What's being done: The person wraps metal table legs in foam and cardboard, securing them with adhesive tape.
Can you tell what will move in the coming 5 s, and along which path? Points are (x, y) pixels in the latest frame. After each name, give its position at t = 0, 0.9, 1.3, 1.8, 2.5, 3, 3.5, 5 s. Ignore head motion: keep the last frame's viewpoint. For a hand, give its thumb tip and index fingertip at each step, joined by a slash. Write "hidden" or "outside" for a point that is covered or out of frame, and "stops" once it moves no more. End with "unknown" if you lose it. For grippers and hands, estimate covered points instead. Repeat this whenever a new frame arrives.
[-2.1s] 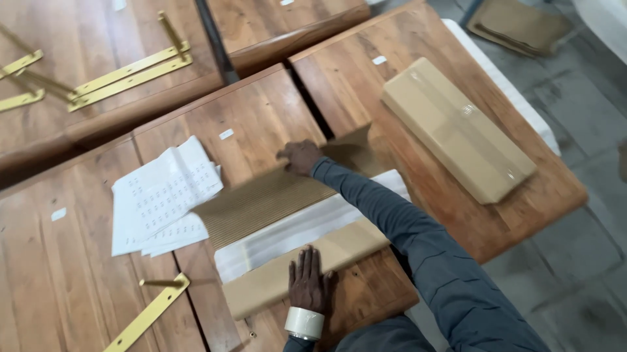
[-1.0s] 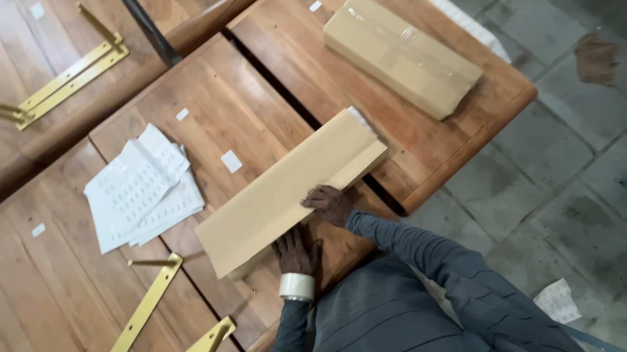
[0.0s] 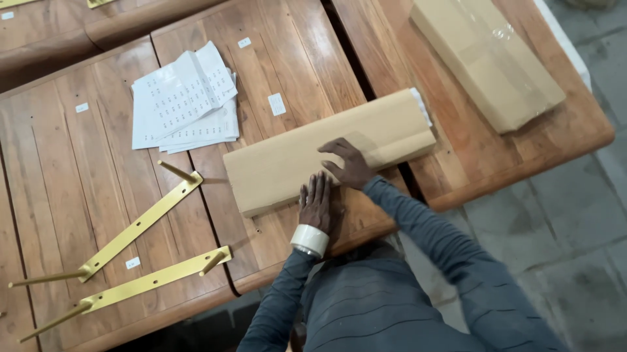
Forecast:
roll of clear adhesive tape: (310, 241) (295, 155) (311, 133) (311, 129) (311, 136) (312, 141) (314, 141) (338, 166)
left hand: (345, 208)/(326, 177) (301, 112)/(301, 109) (328, 117)/(334, 111) (307, 134)/(314, 138) (280, 134)/(291, 127) (295, 130)/(296, 129) (298, 128)/(291, 117) (328, 117)/(323, 123)
right hand: (325, 163)/(322, 151) (315, 175)/(317, 150) (320, 152)/(326, 131) (316, 148)/(327, 131) (312, 156)/(325, 136) (312, 159)/(321, 135) (313, 159)/(322, 137) (336, 172)/(337, 172)

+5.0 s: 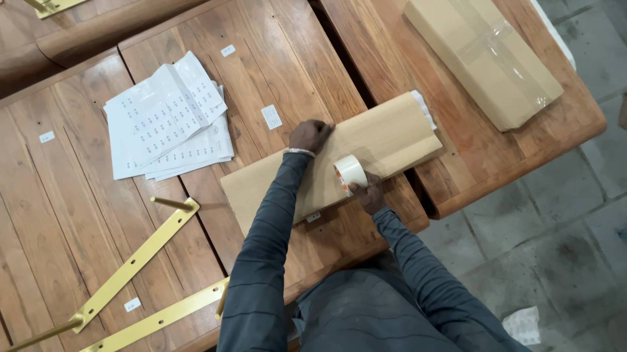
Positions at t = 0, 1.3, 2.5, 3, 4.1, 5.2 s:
long cardboard-wrapped bundle with white foam inside: (331, 161) (331, 162) (332, 139) (316, 129) (319, 123) (346, 99)
roll of clear adhesive tape: (350, 174) (363, 221) (372, 166) (341, 139) (338, 149) (350, 140)
left hand: (331, 121)/(325, 126) (336, 196)/(338, 197) (249, 196)/(239, 189) (269, 158)/(260, 148) (324, 122)/(316, 110) (373, 111)/(339, 99)
right hand: (349, 182)/(347, 179) (350, 204)/(354, 205) (342, 139)/(341, 144) (312, 103)/(310, 112) (323, 135)/(317, 130) (333, 148)/(328, 143)

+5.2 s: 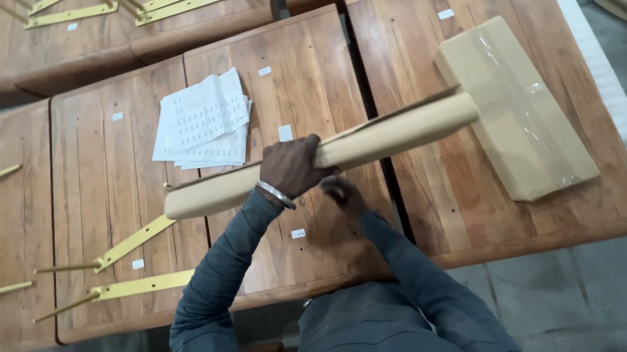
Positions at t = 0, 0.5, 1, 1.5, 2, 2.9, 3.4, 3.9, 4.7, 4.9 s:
long cardboard-wrapped bundle with white foam inside: (323, 154) (322, 199) (322, 193) (322, 191) (317, 190) (313, 179) (315, 178) (324, 177) (330, 195) (334, 198)
roll of clear adhesive tape: (333, 189) (307, 170) (313, 165) (311, 160) (326, 226) (341, 223) (348, 221) (321, 145) (351, 160) (357, 171)
left hand: (339, 171)/(312, 154) (332, 207)/(321, 192) (336, 204)/(320, 181) (320, 205)/(303, 190) (306, 193)/(297, 184) (337, 193)/(335, 193) (337, 192)/(334, 194) (344, 193)/(341, 196) (325, 215)/(336, 206) (335, 227)/(343, 223)
right hand: (333, 189)/(329, 183) (346, 244)/(346, 237) (310, 172)/(303, 153) (298, 144)/(297, 144) (316, 210)/(317, 209) (338, 201)/(341, 188) (333, 219)/(336, 214) (311, 138)/(315, 136) (349, 172)/(347, 168) (356, 182)/(354, 179)

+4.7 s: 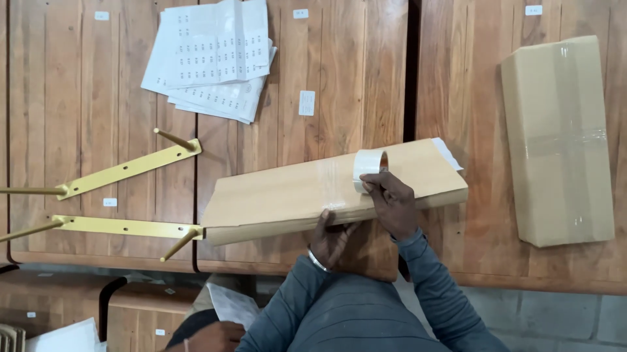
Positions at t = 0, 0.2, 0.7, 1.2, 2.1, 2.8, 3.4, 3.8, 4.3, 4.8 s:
long cardboard-wrapped bundle with white foam inside: (335, 193) (337, 194) (342, 202) (347, 198) (345, 199) (344, 196) (344, 194) (320, 195) (309, 203) (313, 204)
roll of clear adhesive tape: (370, 170) (372, 183) (385, 124) (383, 110) stops
left hand: (324, 212)/(337, 203) (331, 224)/(339, 219) (326, 229)/(320, 227) (242, 205)/(246, 212) (246, 195)/(256, 197) (244, 192)/(254, 196) (242, 197)/(242, 190) (253, 213)/(229, 201) (273, 220)/(222, 205) (274, 219)/(228, 204)
right hand: (366, 184)/(364, 179) (369, 196)/(367, 191) (369, 141)/(370, 119) (360, 164)/(366, 162) (450, 179)/(462, 178) (442, 184)/(449, 183) (442, 179)/(469, 163) (285, 197)/(267, 170) (276, 215)/(224, 193) (276, 211)/(230, 194)

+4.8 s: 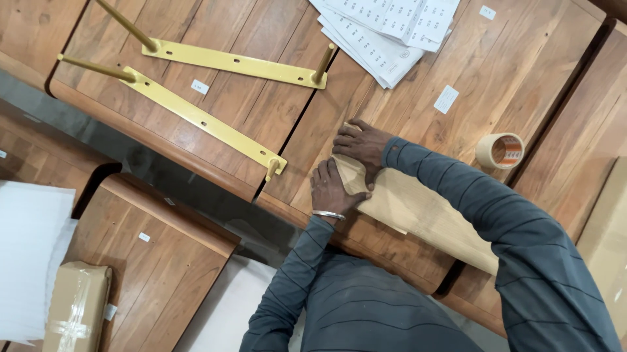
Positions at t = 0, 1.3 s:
left hand: (372, 196)/(330, 158) (337, 172)/(326, 158)
right hand: (372, 189)/(334, 150) (410, 204)/(434, 185)

